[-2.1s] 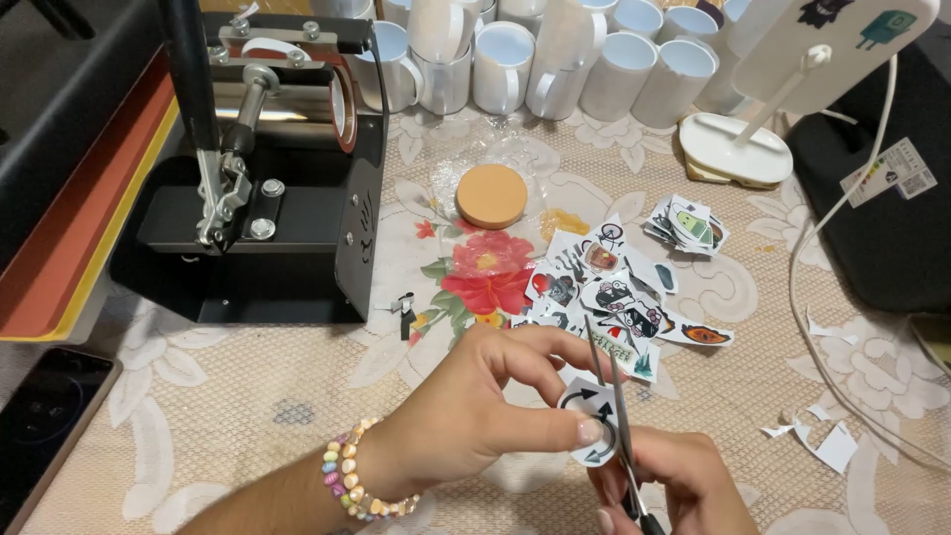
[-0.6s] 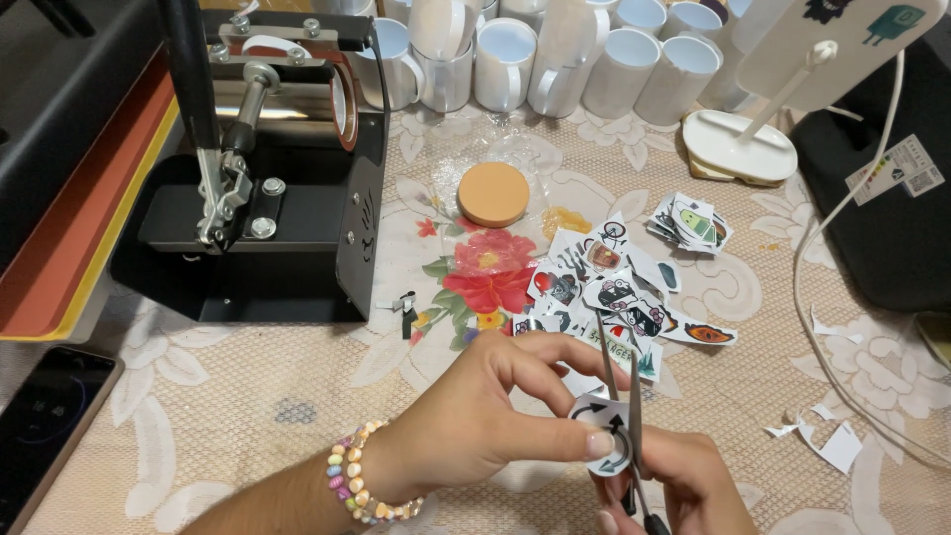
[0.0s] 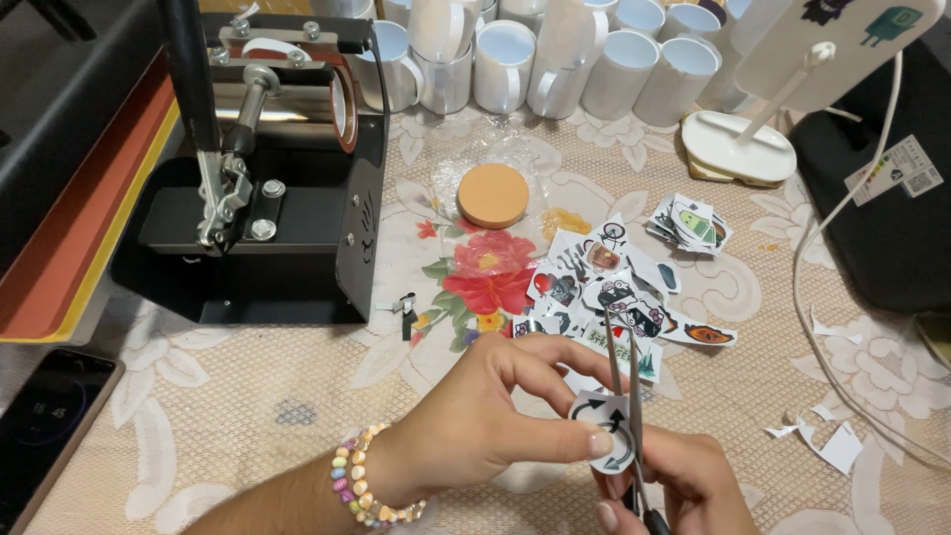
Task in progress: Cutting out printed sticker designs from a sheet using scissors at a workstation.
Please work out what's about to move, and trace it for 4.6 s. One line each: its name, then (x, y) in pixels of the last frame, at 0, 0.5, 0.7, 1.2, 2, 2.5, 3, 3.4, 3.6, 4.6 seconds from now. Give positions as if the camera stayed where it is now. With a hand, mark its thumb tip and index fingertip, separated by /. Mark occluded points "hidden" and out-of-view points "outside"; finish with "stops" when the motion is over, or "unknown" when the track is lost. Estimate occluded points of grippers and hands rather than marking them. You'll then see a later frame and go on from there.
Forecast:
left hand: (609, 440)/(593, 444) (604, 435)/(591, 431) (606, 432)/(588, 432) (603, 440)/(578, 443) (604, 445)/(584, 444) (599, 426)/(580, 427) (594, 448)/(579, 447) (590, 444)/(576, 447) (590, 440)/(574, 443) (614, 420)/(612, 413)

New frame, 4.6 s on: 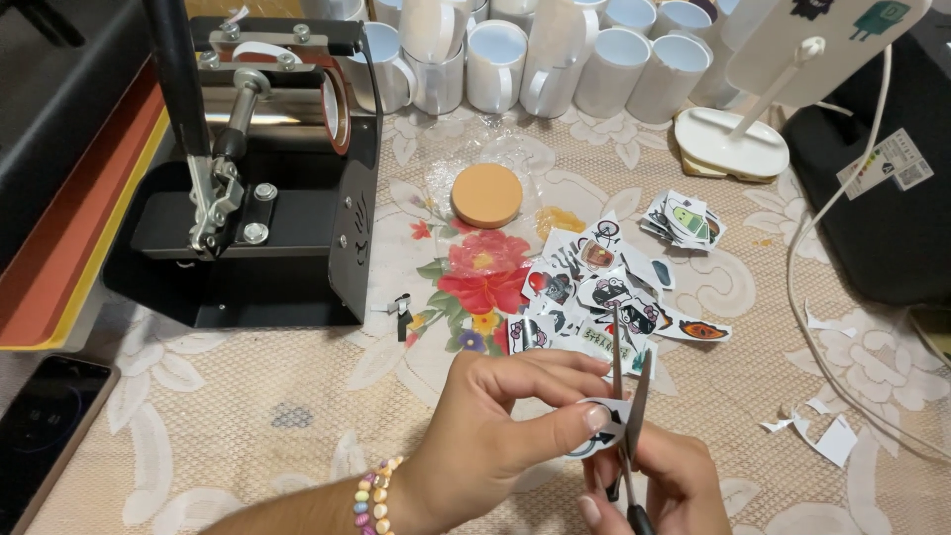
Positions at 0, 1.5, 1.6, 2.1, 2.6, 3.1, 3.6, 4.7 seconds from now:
black-handled scissors: (624, 464) (635, 465) (635, 466) (636, 464) (635, 468) (631, 465) (632, 461) (672, 468)
circular arrows sticker: (599, 425) (597, 421) (598, 421) (596, 418) (591, 422) (582, 428) (581, 425) (576, 416)
left hand: (604, 418)/(602, 411) (615, 431)/(605, 447) (617, 431)/(607, 447) (614, 433)/(611, 433) (608, 436)/(605, 433) (599, 450)/(578, 446) (603, 443)/(563, 451) (597, 432)/(568, 444)
right hand: (575, 485)/(605, 492) (583, 489)/(607, 492) (580, 486)/(609, 487) (582, 489)/(610, 489) (582, 501)/(610, 493) (589, 519)/(629, 515) (592, 512)/(626, 512) (619, 501)/(660, 513)

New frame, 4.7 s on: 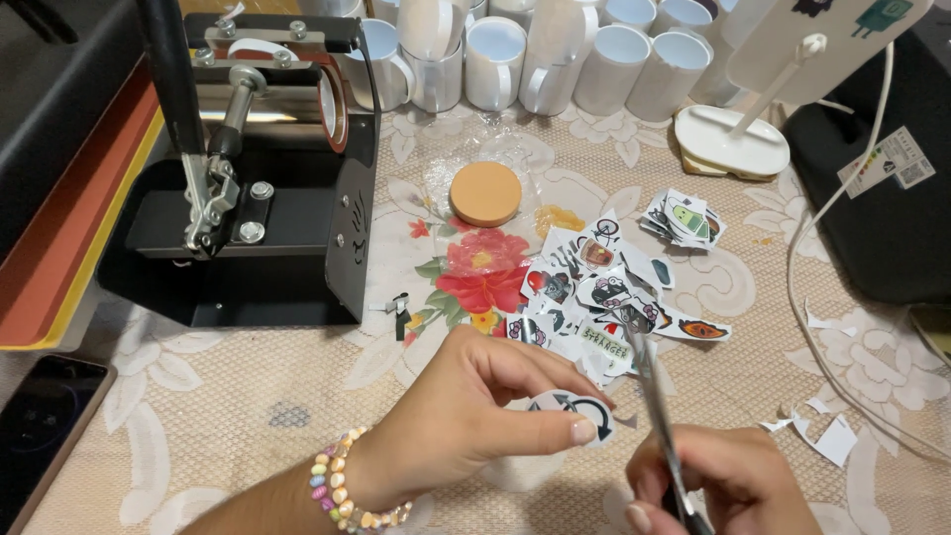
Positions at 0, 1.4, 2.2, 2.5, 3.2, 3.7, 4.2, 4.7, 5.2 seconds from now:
black-handled scissors: (670, 468) (620, 506) (620, 506) (620, 506) (612, 493) (625, 494) (637, 502) (582, 462) (581, 460)
circular arrows sticker: (574, 416) (526, 378) (529, 398) (531, 424) (562, 427) (559, 409) (561, 439) stops
left hand: (594, 433)/(566, 445) (506, 373)/(511, 381) (514, 396)/(517, 402) (531, 438)/(530, 415) (572, 432)/(582, 422) (566, 407)/(575, 401) (568, 433)/(568, 431) (556, 426)/(559, 426) (561, 428)/(557, 433)
right hand: (617, 502)/(658, 513) (579, 440)/(576, 436) (521, 437)/(555, 382) (543, 440)/(539, 398) (646, 534)/(614, 481) outside/(639, 490) outside/(617, 530) (535, 490)/(544, 441) (532, 484)/(547, 467)

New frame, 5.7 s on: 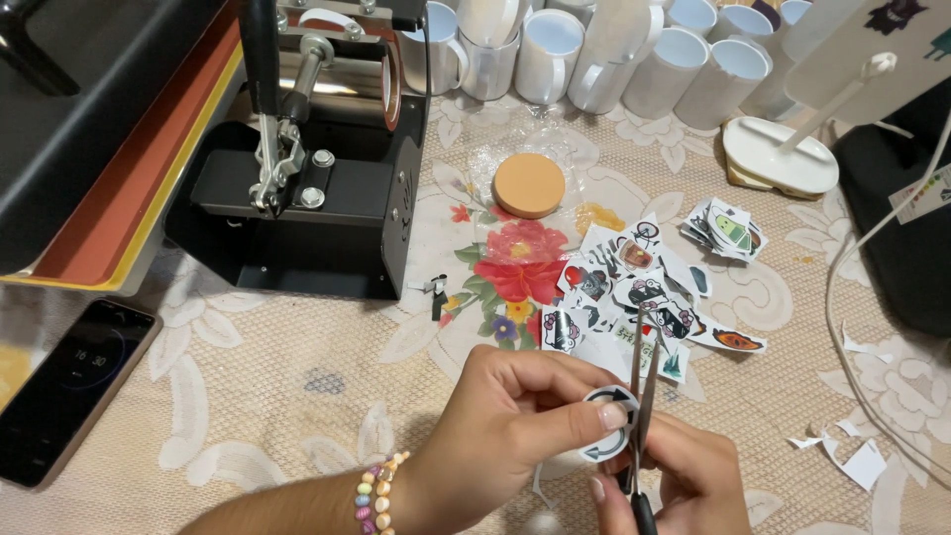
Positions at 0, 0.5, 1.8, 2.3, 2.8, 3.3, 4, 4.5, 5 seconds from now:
black-handled scissors: (635, 453) (640, 455) (655, 487) (604, 518) (617, 511) stops
circular arrows sticker: (608, 422) (609, 432) (593, 361) (582, 315) (564, 315) (579, 308) (554, 273) (551, 248) (534, 240)
left hand: (617, 415)/(611, 419) (617, 425)/(613, 425) (594, 365)/(599, 350) (570, 311)/(571, 336) (550, 318)/(551, 341) (526, 291)/(529, 252) (490, 260)/(506, 265) (495, 256)/(511, 256) (499, 250)/(522, 221)
right hand: (589, 467)/(591, 430) (591, 469)/(586, 424) (651, 511)/(663, 530) (612, 509)/(630, 507) (600, 341)/(584, 333) (589, 326)/(598, 328) (579, 293)/(564, 288) (592, 269)/(572, 269) (562, 267)/(552, 267)

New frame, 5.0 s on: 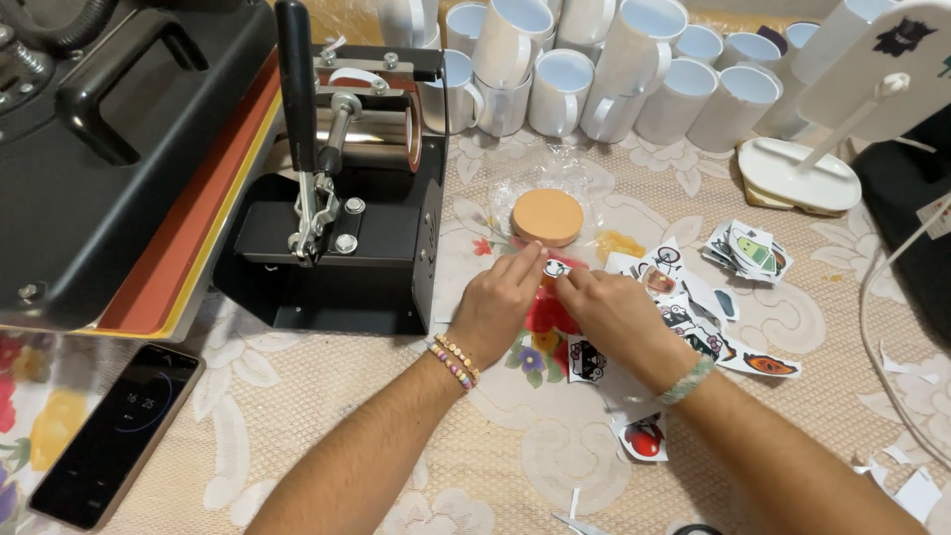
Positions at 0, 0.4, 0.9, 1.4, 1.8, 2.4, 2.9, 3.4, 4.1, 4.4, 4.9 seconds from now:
black-handled scissors: (591, 529) (591, 529) (591, 529) outside outside outside outside stops
red heart sticker: (624, 395) (624, 395) (624, 395) (624, 395) (617, 393) (546, 371) (538, 367) stops
thin white paper strip: (575, 504) (575, 504) (575, 504) (575, 504) (575, 504) (575, 504) (575, 504) (574, 521) (598, 510) (726, 477) (895, 459)
left hand: (522, 281)/(544, 252) (510, 283)/(542, 251) (547, 287)/(551, 284) (622, 414)/(635, 374) (608, 400)/(636, 366) (534, 384)/(539, 387) (571, 469)/(570, 462) (576, 515)/(575, 500) (599, 503)/(580, 503) (584, 500)/(583, 464) (585, 482)/(590, 468)
right hand: (585, 294)/(575, 295) (548, 260)/(546, 260) (672, 521)/(639, 503) outside outside outside (636, 471)/(621, 460) (626, 440)/(640, 440) (603, 515)/(607, 515) (732, 481)/(722, 471) (874, 467)/(900, 444)

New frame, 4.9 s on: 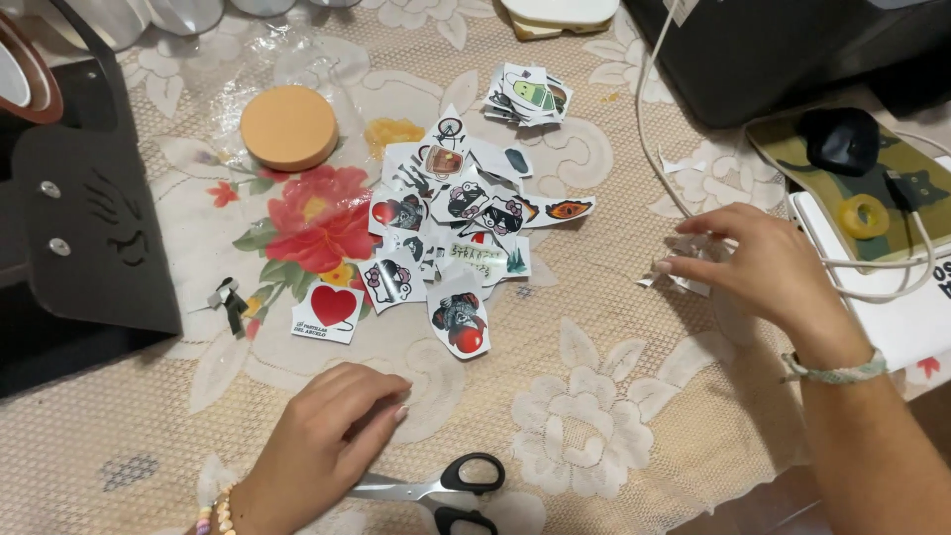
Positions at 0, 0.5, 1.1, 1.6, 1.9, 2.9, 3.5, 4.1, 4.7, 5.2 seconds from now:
black-handled scissors: (416, 492) (416, 492) (416, 492) (416, 492) (416, 492) (416, 492) (416, 492) (414, 487) (457, 436) (407, 307)
red heart sticker: (328, 309) (328, 309) (328, 309) (328, 309) (328, 309) (328, 309) (328, 309) (327, 314) (329, 306) (349, 357)
bunch of white paper scraps: (684, 273) (684, 273) (684, 273) (694, 270) (689, 271) (777, 165) (750, 203) stops
left hand: (405, 411)/(408, 393) (402, 412)/(406, 402) (400, 408)/(402, 402) (403, 412)/(405, 405) (402, 410)/(406, 401) (402, 413)/(406, 403) (400, 405)/(403, 401) (293, 338)/(299, 302) (337, 332)/(297, 275) (372, 379)/(378, 373)
right hand: (661, 267)/(680, 236) (685, 226)/(675, 205) (673, 170)/(685, 176) (676, 299)/(678, 252) (654, 295)/(676, 246) (752, 176)/(768, 164) (599, 340)/(582, 330) (459, 524)/(428, 481) (476, 492)/(463, 430) (394, 385)/(407, 342)

